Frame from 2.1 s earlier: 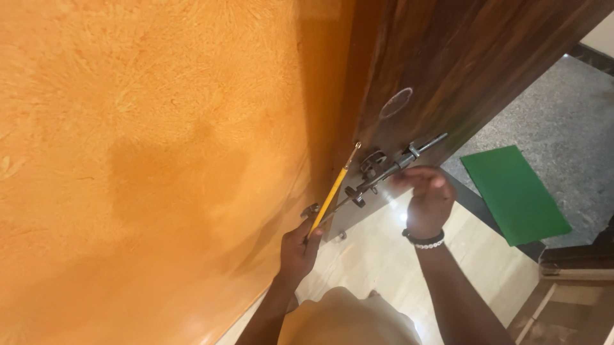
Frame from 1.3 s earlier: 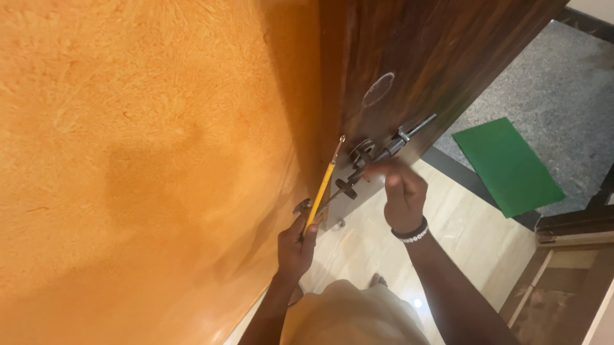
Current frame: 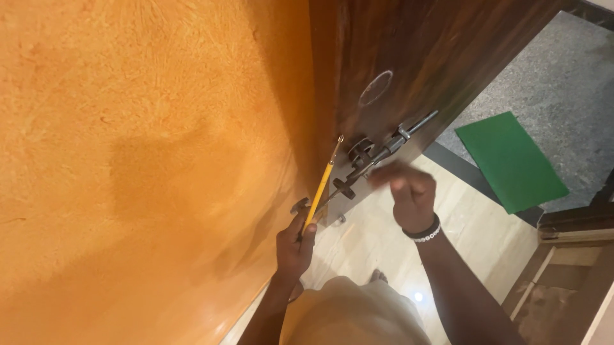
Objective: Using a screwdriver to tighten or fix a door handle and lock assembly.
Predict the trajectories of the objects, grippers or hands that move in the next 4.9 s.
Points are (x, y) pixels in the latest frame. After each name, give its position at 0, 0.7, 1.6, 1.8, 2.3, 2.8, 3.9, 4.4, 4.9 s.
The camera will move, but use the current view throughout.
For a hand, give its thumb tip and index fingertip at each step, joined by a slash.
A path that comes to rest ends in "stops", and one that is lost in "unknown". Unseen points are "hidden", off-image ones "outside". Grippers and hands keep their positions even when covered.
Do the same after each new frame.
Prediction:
yellow screwdriver with green handle: (314, 208) (313, 208) (312, 210) (312, 210) (301, 232) (336, 239) (456, 228) stops
round metal handle cover ring: (344, 189) (344, 189) (344, 189) (338, 189) (311, 213) stops
left hand: (313, 224)/(309, 207) (313, 225)/(309, 207) (313, 226)/(309, 208) (313, 226)/(308, 208) (307, 249)/(309, 236) (344, 265)/(349, 256) (414, 167)/(405, 147) (414, 169)/(406, 152) (410, 167)/(404, 153)
right hand: (385, 179)/(377, 175) (378, 169)/(375, 154) (374, 171)/(378, 164) (354, 189)/(360, 181) (343, 194)/(343, 183) (360, 286)/(346, 263) (503, 288)/(483, 256) (504, 284)/(481, 252) (522, 280)/(476, 255)

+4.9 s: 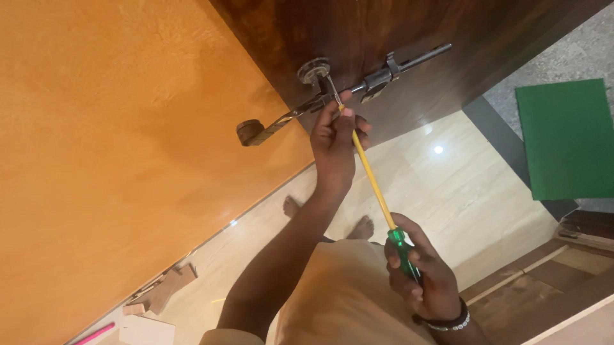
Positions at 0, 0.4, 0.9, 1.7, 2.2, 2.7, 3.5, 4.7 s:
yellow screwdriver with green handle: (373, 182) (372, 190) (376, 178) (365, 214) (360, 210) (360, 221) (346, 216) (346, 205)
left hand: (348, 110)/(351, 95) (341, 110)/(353, 97) (358, 204)/(364, 199) (384, 281)/(404, 280) (387, 286)/(397, 293) (387, 292)/(375, 282) (374, 294)/(362, 294) (361, 276)/(382, 291)
right hand: (416, 250)/(392, 218) (389, 277)/(393, 225) (397, 239)/(376, 200) (395, 276)/(366, 289) (383, 278)/(374, 283) (377, 274)/(361, 298) (367, 279)/(355, 287) (367, 260)/(358, 271)

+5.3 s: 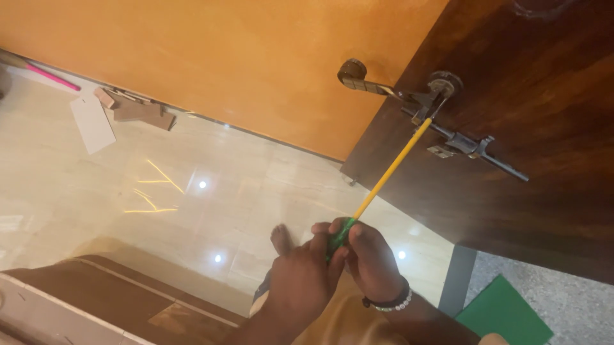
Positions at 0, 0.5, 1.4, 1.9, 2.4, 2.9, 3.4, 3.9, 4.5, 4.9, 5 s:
yellow screwdriver with green handle: (379, 186) (393, 182) (386, 208) (392, 211) (393, 198) (402, 198) (403, 189) (422, 189) (406, 249) (418, 260) (425, 259)
left hand: (343, 252)/(327, 244) (338, 224)/(342, 257) (334, 279)/(331, 273) (333, 259)/(340, 285) (340, 270)/(325, 238) (354, 245)/(363, 256) (363, 230)/(364, 257) (396, 215)/(380, 225) (437, 184)/(427, 216) (453, 211)/(434, 242) (459, 215)/(439, 247)
right hand: (360, 227)/(334, 231) (368, 221)/(337, 220) (361, 256)/(347, 248) (356, 251)/(339, 249) (358, 240)/(341, 233) (369, 240)/(354, 242) (382, 226)/(361, 213) (420, 225)/(396, 200) (378, 341)/(391, 328) (396, 342)/(397, 317) (403, 341)/(396, 308)

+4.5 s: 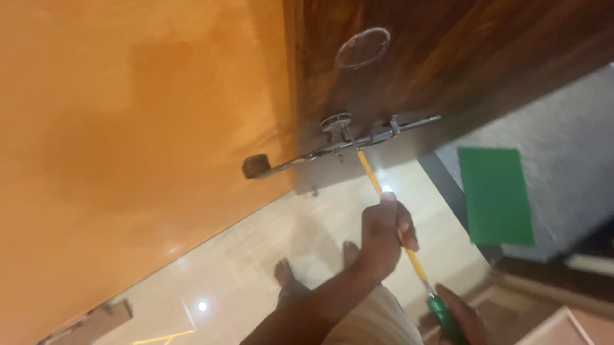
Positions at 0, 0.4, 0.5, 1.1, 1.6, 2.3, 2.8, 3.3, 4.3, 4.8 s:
yellow screwdriver with green handle: (405, 240) (426, 260) (430, 256) (426, 253) (417, 252) (405, 251) (410, 256) (413, 261) (392, 242) (395, 253)
left hand: (384, 192)/(402, 226) (417, 209)/(428, 250) (424, 208)/(434, 248) (416, 205)/(427, 241) (413, 213)/(421, 246) (399, 196)/(402, 234) (386, 193)/(404, 219) (388, 185)/(406, 216) (367, 171)/(381, 192) (363, 165)/(377, 196)
right hand: (447, 314)/(443, 287) (467, 333)/(449, 305) (472, 331)/(443, 304) (462, 317)/(467, 316) (446, 320)/(451, 304) (427, 316)/(425, 289) (445, 304)/(430, 281) (420, 317)/(424, 299) (423, 302)/(403, 284) (426, 308)/(414, 279)

